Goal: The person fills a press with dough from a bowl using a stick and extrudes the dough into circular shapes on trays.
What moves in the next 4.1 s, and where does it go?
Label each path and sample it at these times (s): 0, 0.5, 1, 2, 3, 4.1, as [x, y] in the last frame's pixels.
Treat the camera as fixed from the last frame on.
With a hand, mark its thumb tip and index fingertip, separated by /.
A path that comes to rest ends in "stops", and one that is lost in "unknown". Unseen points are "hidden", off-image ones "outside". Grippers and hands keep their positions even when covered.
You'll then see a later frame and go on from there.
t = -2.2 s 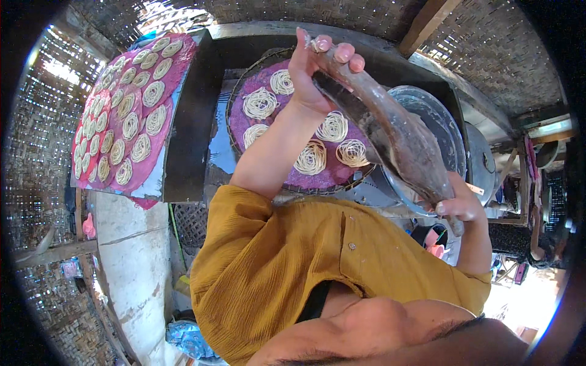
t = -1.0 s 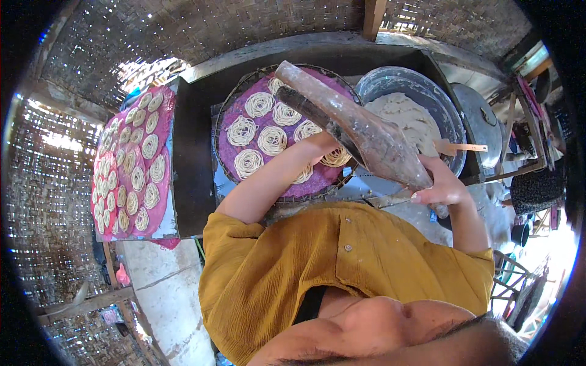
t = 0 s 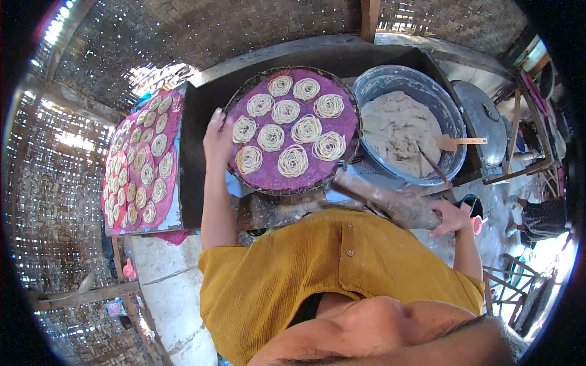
wooden press handle with plunger: [399, 207] [367, 196] [333, 197] [332, 206] stops
dark metal press barrel with handles: [383, 210] [380, 199] [335, 185] stops
round woven bamboo tray: [293, 190] [292, 185] [297, 183] [303, 119] stops
round pink sheet full of dough coils: [291, 128] [287, 127] [287, 127] [283, 130] [283, 129] [131, 142]
left hand: [230, 120]/[220, 109] [224, 130]/[216, 127] [221, 129]/[214, 128] [220, 134]/[216, 132] [224, 123]/[221, 123] [106, 159]/[108, 154]
right hand: [433, 237]/[420, 206] [395, 221]/[387, 190] [361, 198]/[354, 178] [353, 125]/[349, 120] [345, 100]/[344, 94] [158, 93]/[154, 89]

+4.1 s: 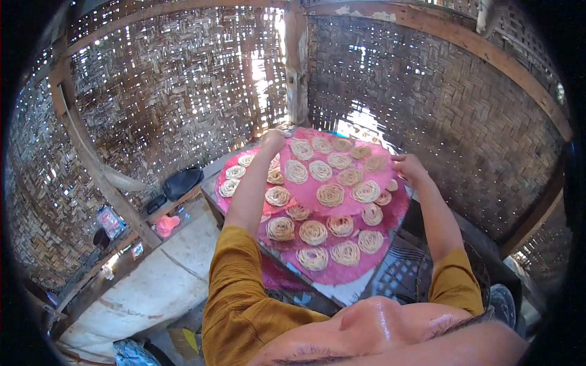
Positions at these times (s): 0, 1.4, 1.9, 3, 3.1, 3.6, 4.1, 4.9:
round pink sheet full of dough coils: [337, 170] [310, 164] stops
round pink sheet with printed lettering: hidden [269, 258] [270, 257] [291, 302] [302, 309] [416, 301] [451, 283] [448, 290]
left hand: [281, 140]/[286, 138] [291, 267]/[285, 261] [291, 276]/[290, 275] [303, 306]/[313, 299] [327, 312]/[344, 306] [426, 293]/[435, 278] [371, 332]/[374, 315] [406, 307]/[408, 301]
right hand: [395, 167]/[390, 159] [479, 338]/[481, 327] outside/[466, 357] outside/[417, 359] outside/[417, 353] [468, 277]/[469, 261] [484, 278]/[489, 271] outside/[442, 351]

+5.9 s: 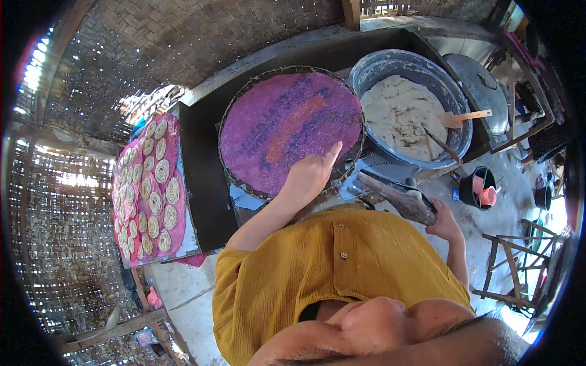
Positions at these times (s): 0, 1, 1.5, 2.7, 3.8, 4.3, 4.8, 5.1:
wooden press handle with plunger: [408, 201] [431, 197] [195, 199] [196, 179] [240, 166] [239, 142] [227, 153] [224, 158]
dark metal press barrel with handles: [399, 189] [409, 188] [297, 168] [260, 158] [284, 149] [293, 129] [260, 158] [253, 160]
round pink sheet with printed lettering: [289, 131] [286, 132] [258, 120] stops
left hand: [330, 170]/[337, 145] [274, 132]/[264, 101] [206, 96]/[240, 37] [176, 113]/[191, 79] [307, 127]/[320, 131] [307, 158]/[307, 138] [167, 117]/[183, 83] [172, 131]/[184, 103]
right hand: [427, 229]/[431, 200] [442, 247]/[435, 214] [407, 165]/[367, 172] [350, 157]/[361, 156] [365, 172]/[363, 161] [366, 153]/[367, 143] [307, 133]/[320, 164] [286, 135]/[305, 160]

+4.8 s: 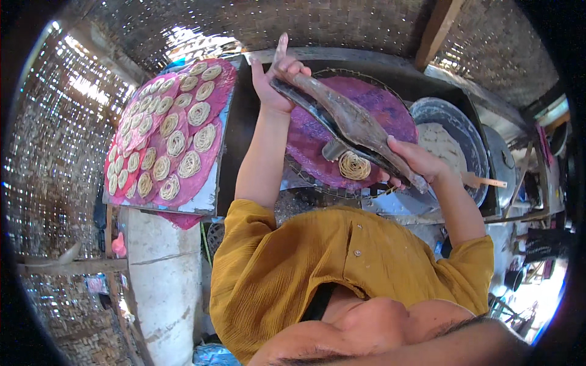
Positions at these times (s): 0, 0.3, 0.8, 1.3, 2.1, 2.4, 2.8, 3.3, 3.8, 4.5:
wooden press handle with plunger: [353, 121] [334, 123] [341, 125] [329, 127] [351, 123] [372, 111] [383, 99] [492, 154] [515, 212] [447, 158]
dark metal press barrel with handles: [341, 142] [323, 141] [320, 140] [308, 140] [320, 119] [340, 99] [354, 88] [434, 195] [435, 123] [395, 123]
dark wooden stick: [462, 196] [462, 196] [462, 196] [462, 196] [462, 196] [462, 196] [462, 196] [462, 196] [462, 196] [452, 185]
left hand: [248, 58]/[285, 37] [239, 75]/[265, 56] [218, 75]/[244, 53] [202, 74]/[227, 53] [337, 124]/[343, 129] [331, 138]/[328, 124] [367, 130]/[373, 93] [445, 161]/[445, 154] [442, 142]/[449, 123] [414, 144]/[408, 112]
right hand: [389, 139]/[385, 171] [365, 133]/[369, 162] [378, 139]/[381, 158] [371, 143]/[365, 145] [385, 147]/[381, 147] [398, 141]/[394, 146] [407, 136]/[392, 137] [478, 170]/[506, 140] [547, 192]/[557, 176] [452, 196]/[454, 194]

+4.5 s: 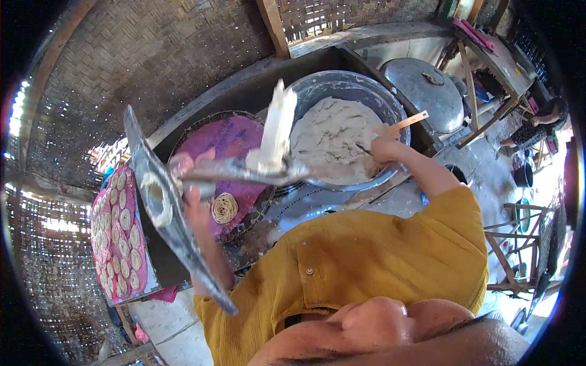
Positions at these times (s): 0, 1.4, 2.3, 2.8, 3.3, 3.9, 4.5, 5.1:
wooden press handle with plunger: [264, 167] [259, 183] [263, 194] [290, 184] [310, 149] [315, 148] [303, 154] [298, 154]
dark metal press barrel with handles: [159, 199] [180, 202] [206, 192] [291, 137] [279, 125] [285, 125] [271, 126] [264, 123]
dark wooden stick: [368, 151] [353, 163] [367, 153] [373, 87] [342, 55] [336, 47] [329, 66] [303, 77]
left hand: [194, 196]/[180, 171] [216, 196]/[199, 176] [235, 189]/[223, 173] [295, 135]/[285, 116] [287, 120]/[280, 109] [291, 119]/[282, 111] [280, 126]/[273, 112] [276, 123]/[266, 112]
right hand: [379, 160]/[382, 156] [374, 151]/[371, 149] [376, 147]/[373, 146] [394, 86]/[385, 87] [305, 107]/[298, 107] [309, 102]/[304, 95] [352, 61]/[349, 50] [328, 73]/[327, 66]

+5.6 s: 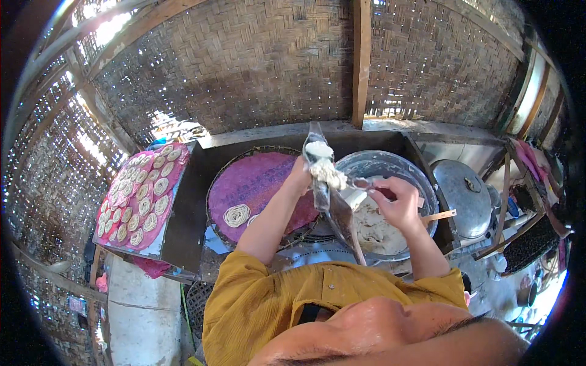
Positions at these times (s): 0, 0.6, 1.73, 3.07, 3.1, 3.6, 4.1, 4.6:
wooden press handle with plunger: [344, 209] [325, 205] [261, 173] [301, 169] [302, 171] [296, 171] [287, 171] [293, 188]
dark metal press barrel with handles: [318, 160] [276, 157] [234, 189] [281, 186] [282, 187] [281, 185] [272, 180] [272, 192]
dark wooden stick: [368, 186] [402, 200] hidden [331, 222] [331, 222] [331, 222] [331, 222] hidden
left hand: [321, 150]/[328, 152] [301, 164]/[296, 151] [245, 205]/[246, 182] [233, 133]/[248, 118] [233, 133]/[249, 123] [228, 135]/[239, 137] [214, 132]/[220, 136] [222, 141]/[229, 147]
right hand: [375, 190]/[381, 181] [412, 212]/[414, 209] [265, 216]/[261, 157] [338, 190]/[326, 207] [335, 191]/[326, 211] [330, 199]/[330, 206] [327, 210]/[331, 196] [337, 236]/[339, 218]

